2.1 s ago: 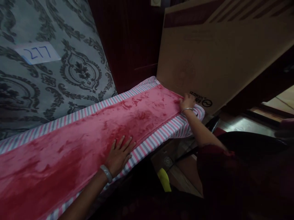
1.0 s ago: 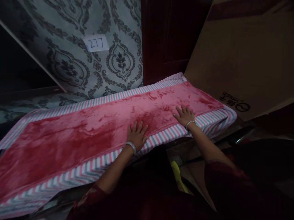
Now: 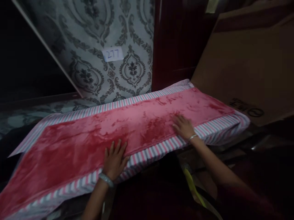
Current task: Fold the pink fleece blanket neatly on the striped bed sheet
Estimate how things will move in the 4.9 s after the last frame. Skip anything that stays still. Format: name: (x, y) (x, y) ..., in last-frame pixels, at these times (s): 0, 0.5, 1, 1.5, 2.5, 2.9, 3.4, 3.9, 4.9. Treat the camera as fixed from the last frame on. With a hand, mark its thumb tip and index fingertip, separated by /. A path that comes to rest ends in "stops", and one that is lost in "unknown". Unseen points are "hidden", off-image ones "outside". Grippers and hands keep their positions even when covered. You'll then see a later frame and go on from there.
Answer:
pink fleece blanket: (125, 130) (125, 130) (125, 130) (125, 130) (125, 130) (125, 130) (125, 130) (125, 130) (137, 119)
left hand: (126, 155)/(125, 143) (140, 118)/(137, 112) (139, 119)/(136, 113) (150, 106)/(148, 102) (149, 106)/(147, 102) (149, 105)/(147, 102) (152, 105)/(149, 101) (169, 134)/(173, 125) (168, 134)/(174, 124)
right hand: (171, 124)/(171, 118) (153, 114)/(153, 107) (198, 104)/(200, 102) (161, 101)/(159, 97) (172, 103)/(169, 97) (205, 99)/(203, 96) (197, 101)/(198, 96) (210, 108)/(207, 104) (225, 101)/(223, 101)

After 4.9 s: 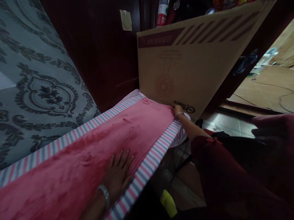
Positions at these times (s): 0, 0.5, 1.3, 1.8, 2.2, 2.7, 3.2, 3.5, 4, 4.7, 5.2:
pink fleece blanket: (83, 171) (83, 170) (83, 169) (83, 169) (87, 163) (87, 163) (100, 153) (100, 151) (95, 159) stops
left hand: (131, 174)/(134, 156) (131, 174)/(134, 157) (130, 173)/(135, 157) (131, 173)/(135, 158) (133, 165)/(137, 155) (145, 142)/(145, 131) (145, 144)/(145, 130) (146, 145)/(146, 131) (122, 131)/(116, 125) stops
right hand: (171, 108)/(170, 108) (171, 108)/(170, 108) (170, 106)/(170, 106) (167, 108)/(165, 107) (157, 114)/(156, 111) (145, 101)/(146, 97) (142, 100)/(141, 100) (142, 99)/(141, 99) (133, 105)/(132, 102) (137, 104)/(137, 101) (150, 111)/(150, 107)

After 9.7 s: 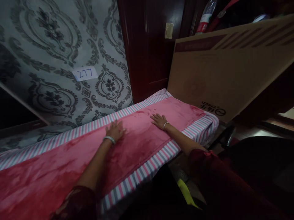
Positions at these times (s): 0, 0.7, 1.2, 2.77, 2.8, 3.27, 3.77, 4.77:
pink fleece blanket: (108, 153) (108, 153) (130, 122) hidden hidden (132, 124) (134, 124) (125, 142)
left hand: (120, 134)/(118, 129) (129, 132)/(127, 126) (128, 133)/(126, 127) (128, 134)/(126, 128) (128, 134)/(126, 128) (128, 134)/(126, 128) (127, 134)/(127, 128) (128, 132)/(126, 126)
right hand: (152, 121)/(151, 116) (159, 105)/(158, 103) (174, 101)/(174, 102) unknown

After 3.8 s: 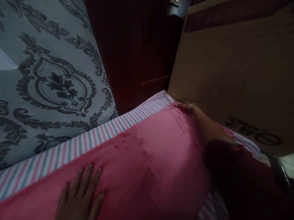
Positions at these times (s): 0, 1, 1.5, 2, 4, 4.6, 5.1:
pink fleece blanket: (108, 180) outside outside outside outside outside outside
left hand: (97, 194)/(100, 171) (98, 189)/(99, 167) (102, 183)/(101, 165) outside/(93, 188) unknown
right hand: (174, 105)/(179, 107) (204, 121)/(204, 122) (199, 130)/(200, 120) (176, 159)/(170, 143) unknown

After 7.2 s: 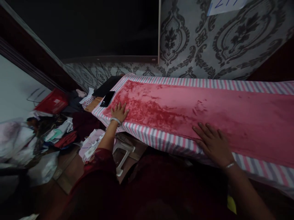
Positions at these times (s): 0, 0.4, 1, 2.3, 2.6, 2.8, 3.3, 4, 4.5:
pink fleece blanket: (204, 115) (202, 115) hidden (219, 116) (218, 116) (218, 116) (222, 118) (228, 120) (230, 119)
left hand: (127, 109)/(124, 103) (112, 110)/(109, 107) unknown
right hand: (196, 138)/(191, 125) (196, 138)/(191, 127) (195, 139)/(190, 127) (192, 109)/(190, 101) (175, 89)/(180, 87) (173, 87)/(178, 79) (181, 86)/(186, 82) (188, 85)/(191, 79) (184, 91)/(189, 82)

